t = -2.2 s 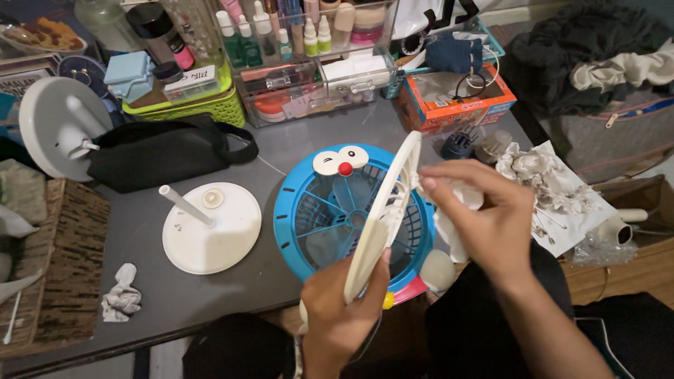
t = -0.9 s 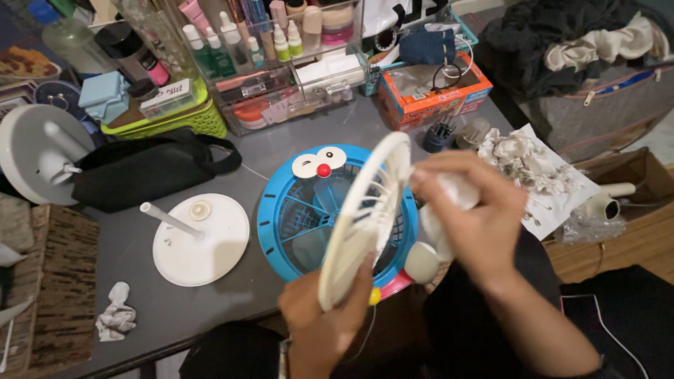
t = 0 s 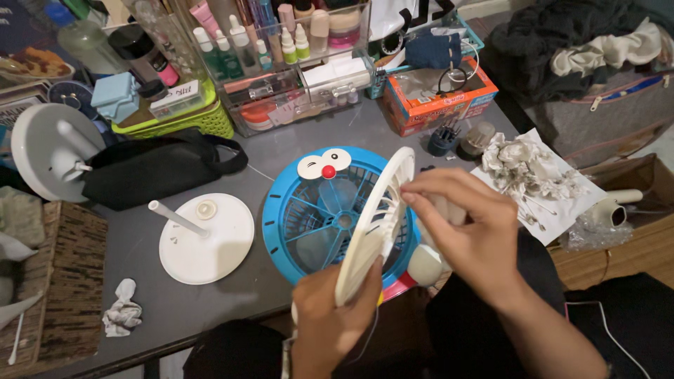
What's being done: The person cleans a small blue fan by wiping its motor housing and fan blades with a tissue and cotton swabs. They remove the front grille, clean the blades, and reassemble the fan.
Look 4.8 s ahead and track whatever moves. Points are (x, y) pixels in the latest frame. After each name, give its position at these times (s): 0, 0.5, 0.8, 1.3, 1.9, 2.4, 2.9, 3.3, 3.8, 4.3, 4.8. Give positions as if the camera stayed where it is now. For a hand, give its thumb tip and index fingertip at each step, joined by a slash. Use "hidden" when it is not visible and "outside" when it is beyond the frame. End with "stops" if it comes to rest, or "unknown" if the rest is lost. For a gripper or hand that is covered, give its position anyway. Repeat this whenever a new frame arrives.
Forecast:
white round fan grille: (377, 224) (372, 210) (366, 196) (375, 193) (390, 201) (369, 200) (389, 202) (381, 200) (379, 218) (353, 209) (342, 212)
crumpled white tissue: (447, 208) (446, 192) (463, 176) (441, 189) (448, 175) (445, 185) (446, 182) (440, 184) (468, 187) (448, 171) (415, 178)
left hand: (383, 269)/(374, 263) (372, 234)/(365, 216) (365, 210)/(362, 195) (380, 220)/(376, 208) (390, 234)/(387, 214) (369, 217)/(367, 202) (392, 235)/(389, 215) (385, 228)/(381, 208) (357, 212)/(362, 189) (351, 233)/(336, 205) (346, 240)/(334, 211)
right hand: (414, 192)/(415, 179) (427, 169)/(423, 159) (451, 155)/(446, 139) (413, 174)/(414, 160) (421, 154)/(425, 141) (426, 164)/(426, 154) (418, 163)/(422, 149) (413, 165)/(415, 151) (434, 153)/(425, 152) (424, 157)/(435, 149) (400, 186)/(391, 166)

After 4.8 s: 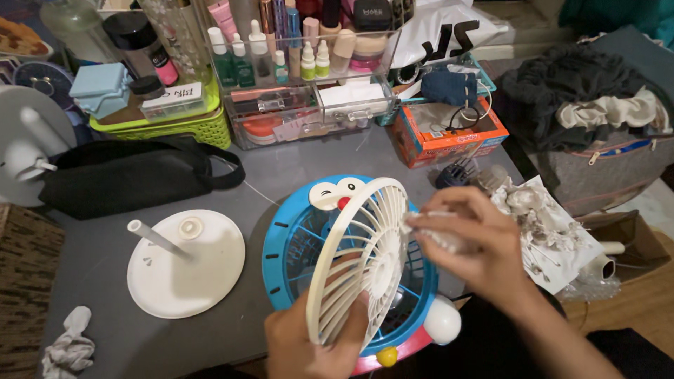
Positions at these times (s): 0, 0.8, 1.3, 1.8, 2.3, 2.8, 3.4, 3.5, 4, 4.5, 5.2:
white round fan grille: (360, 263) (363, 268) (368, 267) (370, 266) (375, 272) (369, 267) (372, 268) (369, 264) stops
crumpled white tissue: (440, 232) (438, 243) (442, 233) (433, 239) (439, 216) (443, 210) (438, 230) (434, 232) (431, 236) (445, 234) (427, 222)
left hand: (362, 296)/(351, 261) (363, 299)/(355, 264) (365, 295)/(356, 261) (370, 297)/(364, 264) (375, 302)/(368, 268) (369, 297)/(362, 263) (374, 300)/(366, 266) (372, 298)/(364, 264) (367, 294)/(359, 260) (365, 288)/(357, 259) (373, 293)/(366, 263)
right hand: (422, 237)/(416, 215) (413, 239)/(422, 215) (420, 238)/(427, 203) (415, 237)/(419, 202) (415, 215)/(426, 166) (422, 202)/(439, 153) (411, 225)/(427, 174) (411, 227)/(425, 174) (405, 227)/(415, 179) (421, 228)/(441, 172) (405, 210)/(422, 158)

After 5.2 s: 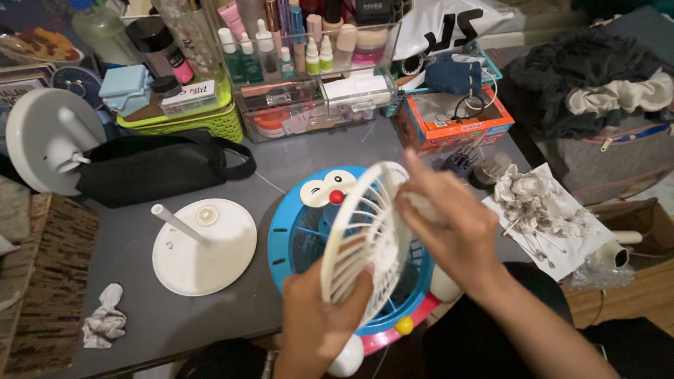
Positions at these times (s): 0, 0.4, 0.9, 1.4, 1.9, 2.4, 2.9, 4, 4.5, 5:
crumpled white tissue: (420, 205) (422, 192) (437, 208) (413, 210) (422, 220) (444, 207) (415, 233) (444, 210) (446, 234) (471, 189)
left hand: (370, 274)/(364, 246) (366, 264)/(357, 238) (363, 265)/(357, 236) (365, 263)/(356, 235) (365, 264)/(355, 237) (362, 263)/(354, 234) (364, 266)/(357, 237) (364, 263)/(357, 237) (365, 265)/(356, 239) (365, 266)/(355, 241)
right hand: (401, 195)/(413, 143) (407, 184)/(410, 147) (417, 207)/(417, 188) (402, 213)/(399, 193) (399, 200)/(394, 184) (429, 176)/(431, 165) (400, 203)/(398, 190) (429, 178)/(427, 157) (434, 179)/(427, 174) (484, 176)/(462, 156)

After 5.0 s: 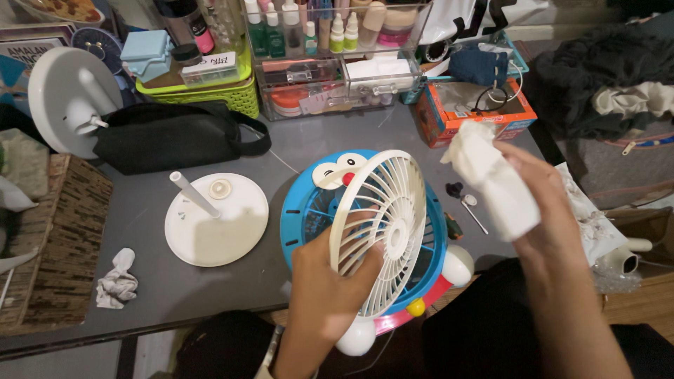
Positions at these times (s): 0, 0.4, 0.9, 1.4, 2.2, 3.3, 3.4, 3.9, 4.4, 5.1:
white round fan grille: (379, 232) (381, 234) (383, 235) (379, 233) (383, 239) (384, 210) (381, 216) (387, 225) (390, 224) (384, 221)
crumpled white tissue: (491, 177) (436, 177) (430, 182) (428, 199) (417, 216) (452, 193) (445, 200) (437, 218) (433, 218) (431, 192)
left hand: (380, 247)/(370, 222) (383, 249)/(376, 221) (384, 249)/(378, 222) (384, 251)/(377, 224) (388, 258)/(382, 231) (385, 252)/(366, 201) (392, 252)/(366, 203) (390, 261)/(366, 211) (392, 262)/(372, 218) (384, 257)/(367, 213)
right hand: (506, 163)/(484, 143) (431, 191)/(454, 151) (435, 169)/(437, 155) (425, 192)/(426, 173) (418, 192)/(412, 179) (450, 179)/(448, 168) (444, 187)/(443, 175) (442, 201)/(440, 191) (436, 197)/(433, 186) (437, 176)/(440, 165)

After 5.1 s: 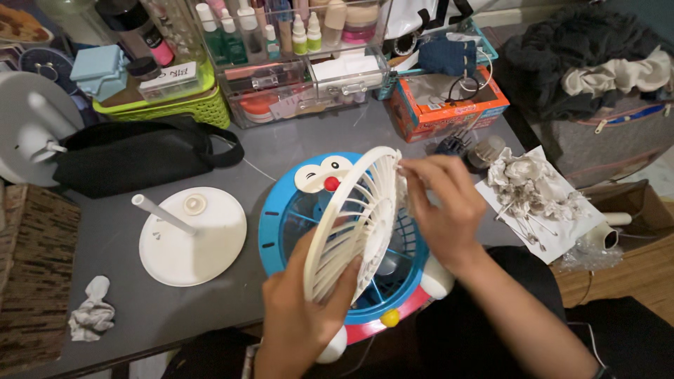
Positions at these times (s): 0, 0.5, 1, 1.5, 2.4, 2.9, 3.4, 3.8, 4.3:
crumpled white tissue: (404, 189) (416, 203) (402, 187) (406, 177) (398, 198) (401, 201) (398, 201) (424, 209) (412, 190)
left hand: (357, 262)/(336, 219) (350, 257)/(328, 215) (353, 257)/(330, 215) (352, 251)/(328, 214) (354, 253)/(332, 216) (356, 250)/(337, 213) (358, 251)/(338, 215) (360, 250)/(343, 210) (364, 252)/(347, 209)
right hand: (410, 173)/(410, 161) (424, 180)/(422, 170) (402, 175)/(400, 161) (417, 159)/(416, 149) (401, 181)/(399, 169) (403, 180)/(400, 166) (399, 182)/(399, 170) (422, 190)/(420, 179) (404, 174)/(405, 161)

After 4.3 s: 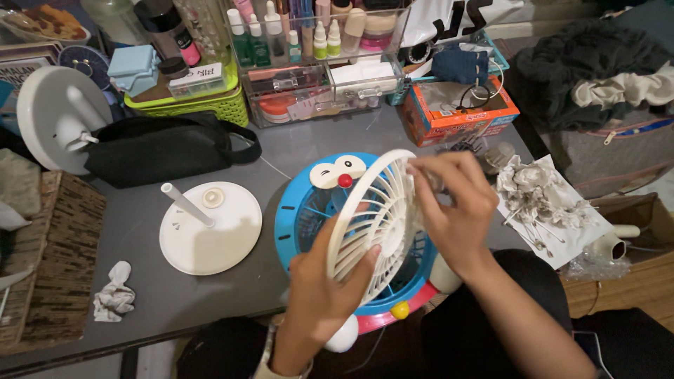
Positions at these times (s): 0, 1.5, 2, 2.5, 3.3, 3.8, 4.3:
white round fan grille: (374, 227) (376, 233) (377, 236) (357, 218) (351, 222) (360, 225) (356, 225)
crumpled white tissue: (423, 192) (415, 197) (449, 197) (432, 211) (412, 216) (424, 204) (440, 185)
left hand: (376, 249)/(361, 208) (377, 250)/(363, 209) (375, 251)/(353, 201) (362, 248)/(332, 206) (352, 240)/(327, 209) (361, 246)/(342, 212) (356, 242)/(334, 209)
right hand: (416, 177)/(418, 164) (408, 174)/(410, 163) (439, 185)/(434, 177) (425, 190)/(416, 183) (406, 195)/(405, 184) (412, 195)/(436, 173) (436, 183)/(445, 168)

